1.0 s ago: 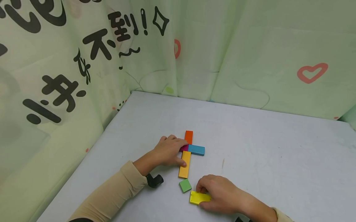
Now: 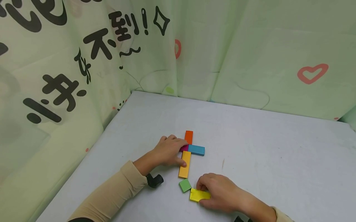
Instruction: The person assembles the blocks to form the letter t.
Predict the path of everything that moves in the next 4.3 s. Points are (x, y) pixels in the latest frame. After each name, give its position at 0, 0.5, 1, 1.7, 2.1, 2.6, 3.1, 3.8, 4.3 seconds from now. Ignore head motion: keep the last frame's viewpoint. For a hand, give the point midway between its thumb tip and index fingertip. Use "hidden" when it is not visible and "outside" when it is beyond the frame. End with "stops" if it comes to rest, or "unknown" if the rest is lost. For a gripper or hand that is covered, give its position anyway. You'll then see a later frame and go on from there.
right hand: (202, 195) (203, 195) (203, 195) (202, 192) (207, 174) (208, 159) stops

